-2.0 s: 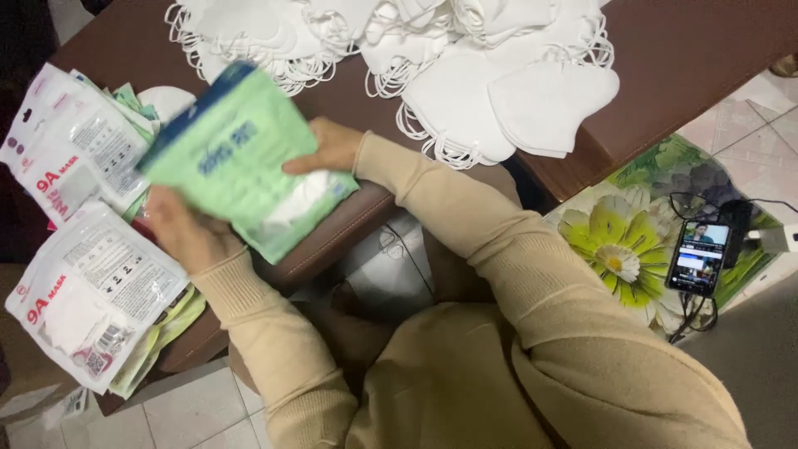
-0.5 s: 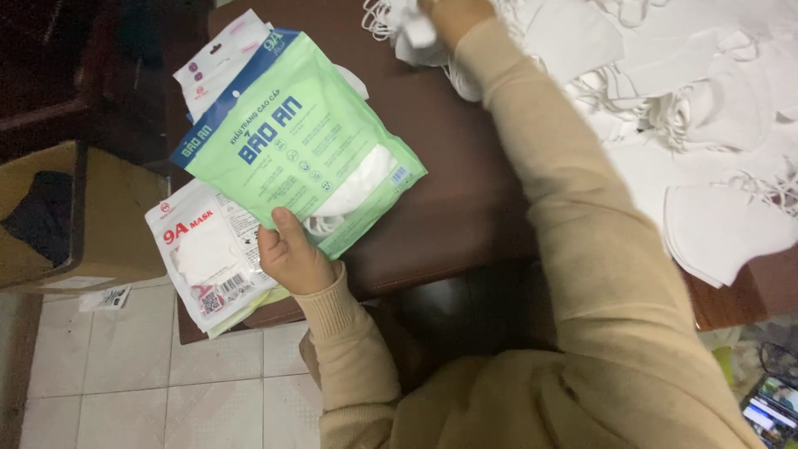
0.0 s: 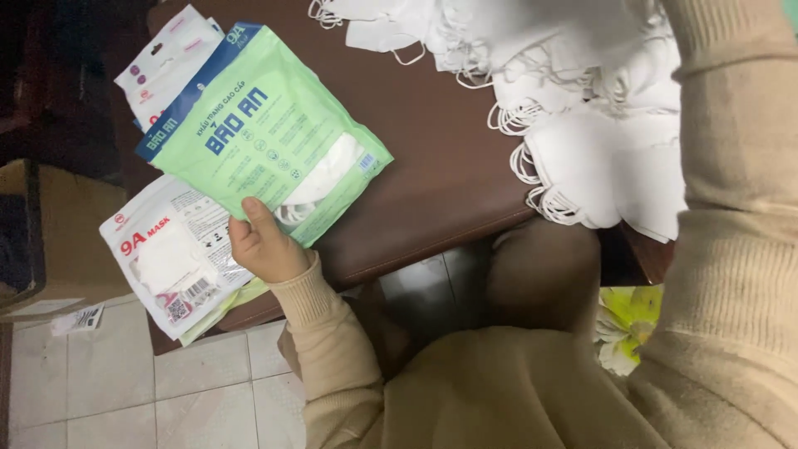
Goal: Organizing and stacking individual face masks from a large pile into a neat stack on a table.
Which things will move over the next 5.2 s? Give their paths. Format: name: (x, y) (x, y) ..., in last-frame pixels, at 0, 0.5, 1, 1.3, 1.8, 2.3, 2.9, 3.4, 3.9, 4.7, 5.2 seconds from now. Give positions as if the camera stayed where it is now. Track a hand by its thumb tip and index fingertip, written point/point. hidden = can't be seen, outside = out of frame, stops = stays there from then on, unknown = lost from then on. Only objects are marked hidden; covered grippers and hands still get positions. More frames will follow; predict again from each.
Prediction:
green Bao An mask pouch: (266, 135) (270, 134) (285, 132) (290, 136) (320, 128) (338, 47) (336, 65) stops
stack of white face masks: hidden hidden hidden hidden hidden hidden (408, 145) (376, 150) (379, 156) (379, 156) (390, 181)
small bunch of white face masks: (374, 19) (374, 19) outside outside hidden hidden hidden hidden hidden hidden hidden
white face mask: hidden hidden hidden hidden hidden hidden hidden (490, 115) (477, 113) (459, 98) (404, 167)
left hand: (246, 197)/(238, 185) (251, 201)/(246, 186) (270, 202)/(274, 195) (274, 204)/(272, 195) (292, 177)/(291, 174) (300, 64)/(283, 67) (373, 144)/(367, 133) (352, 128)/(348, 114) (347, 144)/(348, 117) (353, 144)/(359, 129) (367, 143)/(375, 143)

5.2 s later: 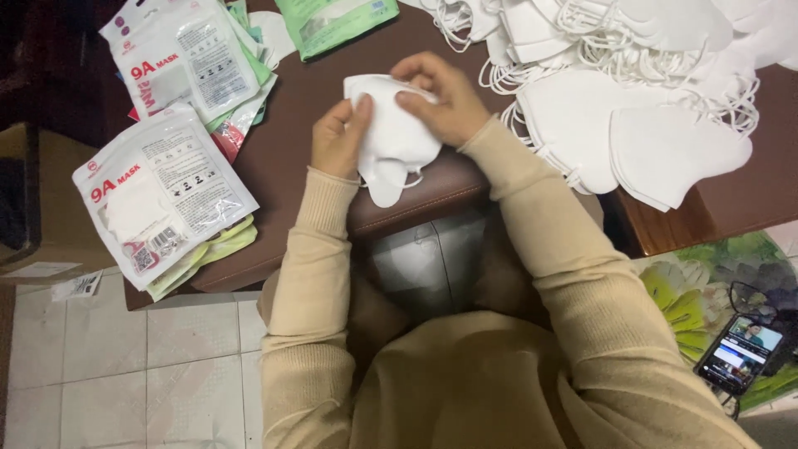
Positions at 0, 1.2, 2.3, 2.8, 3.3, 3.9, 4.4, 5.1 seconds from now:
stack of white face masks: (384, 143) (377, 138) (357, 127) (352, 127) (373, 139) (369, 132) (364, 130) (355, 128)
white face mask: hidden hidden (432, 86) (425, 65) (373, 121) hidden hidden hidden
white face mask: hidden hidden hidden hidden (413, 64) (424, 82) (426, 85) (425, 39)
left hand: (361, 101)/(371, 104) (327, 97)/(351, 86) (326, 112)/(336, 100) (323, 117)/(338, 110) (351, 104)/(353, 101) (341, 107)/(342, 105) (335, 106)/(336, 106) (325, 104)/(329, 105)
right hand: (400, 97)/(396, 76) (412, 76)/(416, 56) (464, 54)/(477, 54) (448, 49)/(456, 47) (390, 90)/(394, 88) (435, 85)/(449, 63) (453, 36)/(454, 34) (458, 23)/(465, 22)

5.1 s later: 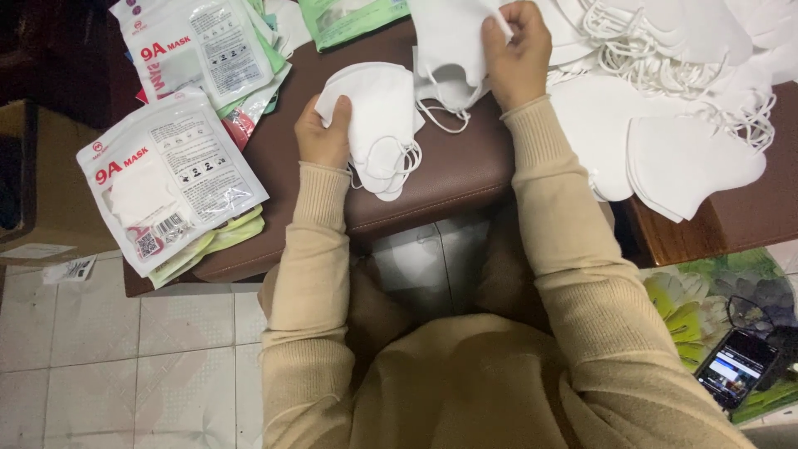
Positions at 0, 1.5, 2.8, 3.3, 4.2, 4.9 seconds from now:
stack of white face masks: (373, 125) (398, 143) (398, 138) (399, 124) (392, 150) (400, 124)
white face mask: hidden hidden (393, 74) (402, 108) hidden hidden
left hand: (344, 98)/(347, 100) (357, 88)/(368, 93) (348, 84)/(375, 87) (365, 99)/(372, 93) (350, 95)/(357, 110) (369, 110)/(372, 97)
right hand: (486, 24)/(494, 23) (442, 59)/(449, 57) (399, 113)/(414, 104) (420, 84)/(437, 48) (457, 52)/(466, 49) (590, 27)/outside

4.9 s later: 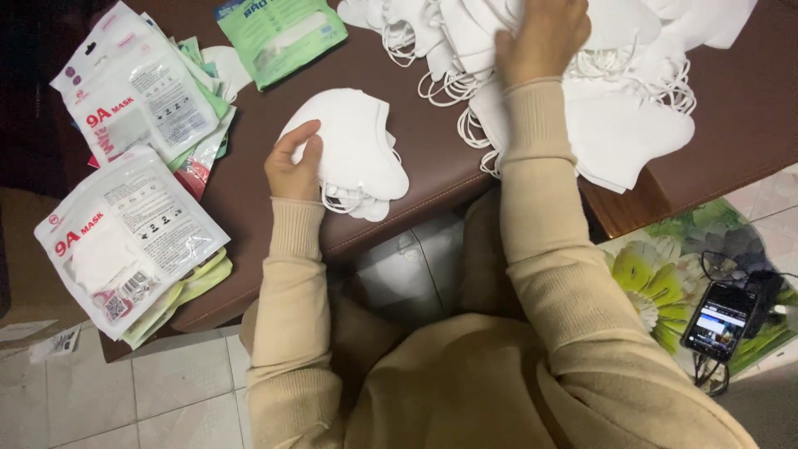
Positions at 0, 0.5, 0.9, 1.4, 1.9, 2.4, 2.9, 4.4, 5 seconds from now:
stack of white face masks: (348, 146) (349, 147) (349, 149) (343, 145) (347, 141) (328, 129) (342, 139) (344, 146) (354, 153)
white face mask: hidden hidden hidden hidden hidden hidden (467, 29) (372, 129) (353, 138)
left hand: (315, 138)/(315, 125) (317, 136)/(315, 123) (307, 125)/(315, 123) (309, 132)/(309, 123) (311, 139)/(318, 128) (284, 117)/(307, 114) (301, 127)/(308, 125) (310, 129)/(315, 124) (304, 122)/(324, 118)
right hand: (509, 27)/outside (498, 27)/(512, 2) (452, 33)/(451, 28) (406, 81)/(395, 59) (522, 9)/outside (333, 160)/(327, 144) (463, 57)/(465, 31) (381, 144)/(370, 124) (345, 134)/(350, 110)

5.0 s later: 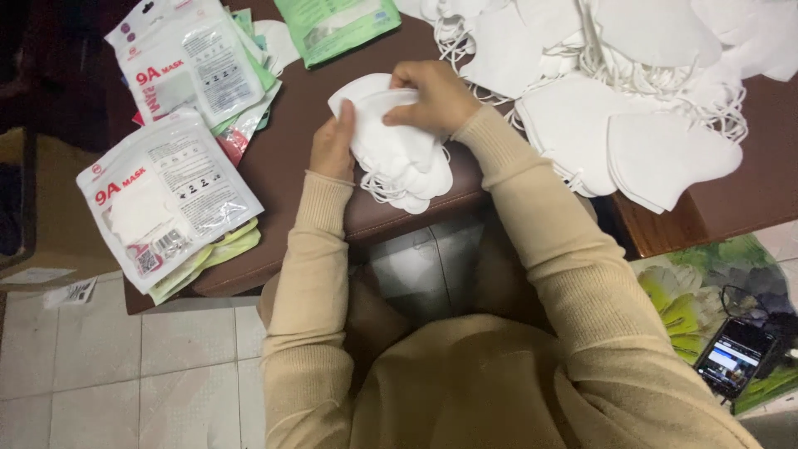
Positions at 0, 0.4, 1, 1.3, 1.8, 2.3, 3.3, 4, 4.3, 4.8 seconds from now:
white face mask: (501, 56) (490, 49) (367, 102) (365, 106) hidden hidden hidden hidden hidden hidden
white face mask: hidden hidden (497, 49) (497, 49) (493, 40) (413, 119) hidden hidden hidden hidden
white face mask: hidden hidden hidden hidden hidden hidden (472, 21) (464, 17) (374, 114) hidden
left hand: (350, 106)/(368, 105) (357, 111)/(354, 103) (331, 100)/(344, 88) (333, 101)/(358, 90) (364, 122)/(373, 110) (337, 101)/(369, 105) (366, 119)/(372, 107) (364, 121)/(370, 108) (313, 96)/(359, 101) (362, 117)/(319, 79)
right hand: (387, 123)/(395, 100) (475, 98)/(488, 53) (419, 107)/(381, 108) (425, 114)/(380, 115) (494, 62)/(524, 2) (425, 95)/(421, 81) (485, 41)/(489, 37) (472, 27)/(470, 16) (399, 115)/(387, 89) (530, 37)/(553, 8)

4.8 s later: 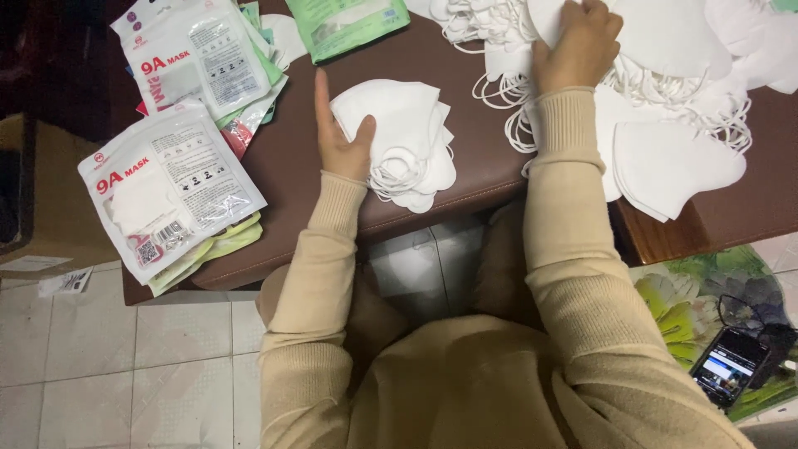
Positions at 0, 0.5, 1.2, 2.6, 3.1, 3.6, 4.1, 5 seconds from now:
stack of white face masks: (394, 140) (383, 120) (374, 120) (391, 132) (391, 144) (391, 139) (392, 138) (397, 131)
left hand: (370, 117)/(328, 77) (345, 96)/(342, 78) (334, 96)/(333, 83) (367, 113)/(352, 90) (371, 125)/(360, 104) (367, 113)/(342, 91) (380, 123)/(332, 75) (380, 120)/(373, 101)
right hand: (540, 42)/(565, 14) (551, 2)/outside (428, 87)/(432, 76) (418, 87)/(417, 70) (413, 105)/(420, 102) (423, 87)/(434, 86) (410, 97)/(424, 55) (460, 96)/(480, 47)

